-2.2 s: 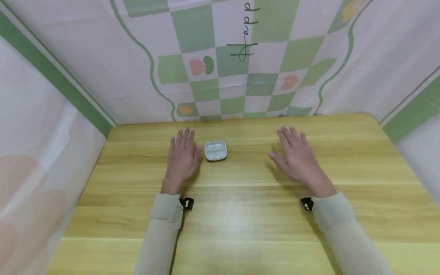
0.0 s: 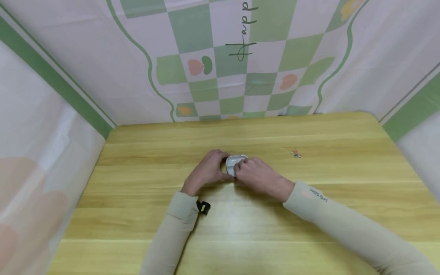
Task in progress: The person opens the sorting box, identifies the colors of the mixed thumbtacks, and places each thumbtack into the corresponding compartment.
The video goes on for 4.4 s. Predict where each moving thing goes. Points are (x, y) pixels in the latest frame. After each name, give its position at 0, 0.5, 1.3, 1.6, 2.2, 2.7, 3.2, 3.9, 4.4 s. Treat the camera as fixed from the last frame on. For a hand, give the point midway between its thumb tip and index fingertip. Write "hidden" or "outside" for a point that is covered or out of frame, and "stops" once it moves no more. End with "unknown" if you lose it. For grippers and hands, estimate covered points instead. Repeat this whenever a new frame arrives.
right hand: (248, 174) (248, 173) (248, 171) (250, 169) (248, 162) (247, 156) (246, 148) (245, 145) (248, 142)

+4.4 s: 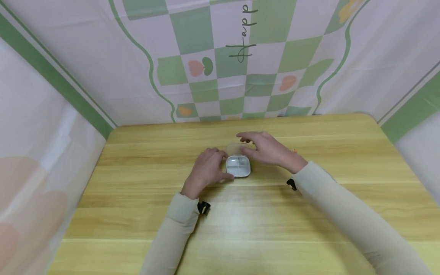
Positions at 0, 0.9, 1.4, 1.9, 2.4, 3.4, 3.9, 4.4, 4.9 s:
yellow thumbtack: hidden hidden hidden hidden hidden (273, 149) (259, 152) (248, 155) (243, 158)
right hand: (248, 142) (288, 138) (298, 146) (300, 149) (303, 148) (282, 148) (269, 152) (258, 156) (253, 157)

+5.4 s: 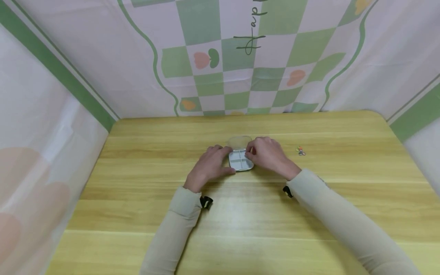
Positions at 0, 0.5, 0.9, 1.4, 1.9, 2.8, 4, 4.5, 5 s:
right hand: (256, 154) (255, 154) (254, 153) (260, 152) (273, 149) (296, 140) (310, 149) (308, 149) (307, 150)

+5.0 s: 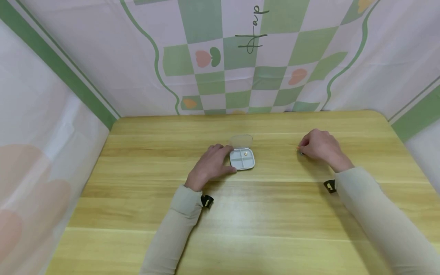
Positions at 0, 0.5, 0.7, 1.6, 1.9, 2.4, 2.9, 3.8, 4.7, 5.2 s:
orange thumbtack: (298, 147) (299, 148) (298, 146) (277, 146) (270, 147) (260, 150) (253, 153) (248, 154) stops
right hand: (308, 149) (309, 148) (307, 146) (287, 147) (280, 148) (270, 151) (264, 154) (260, 154) (263, 153) (269, 154)

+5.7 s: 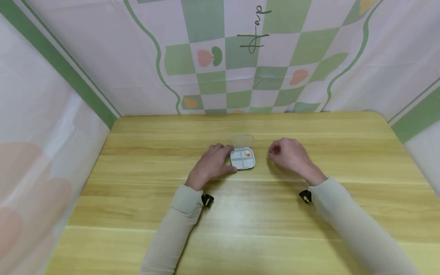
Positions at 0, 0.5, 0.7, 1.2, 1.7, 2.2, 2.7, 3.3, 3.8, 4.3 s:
green thumbtack: hidden hidden hidden hidden (298, 149) (297, 149) (297, 149) (297, 149) (292, 146) (284, 148)
right hand: (278, 155) (290, 151) (294, 150) (301, 149) (307, 149) (308, 149) (307, 149) (306, 149) (302, 147) (294, 149)

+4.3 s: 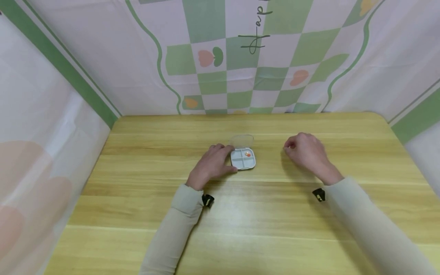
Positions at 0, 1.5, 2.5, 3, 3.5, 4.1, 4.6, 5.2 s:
green thumbtack: (285, 148) (254, 159) (251, 162) stops
right hand: (294, 149) (263, 161) (262, 163) (264, 161) (275, 155) (286, 149) (294, 147) (303, 145)

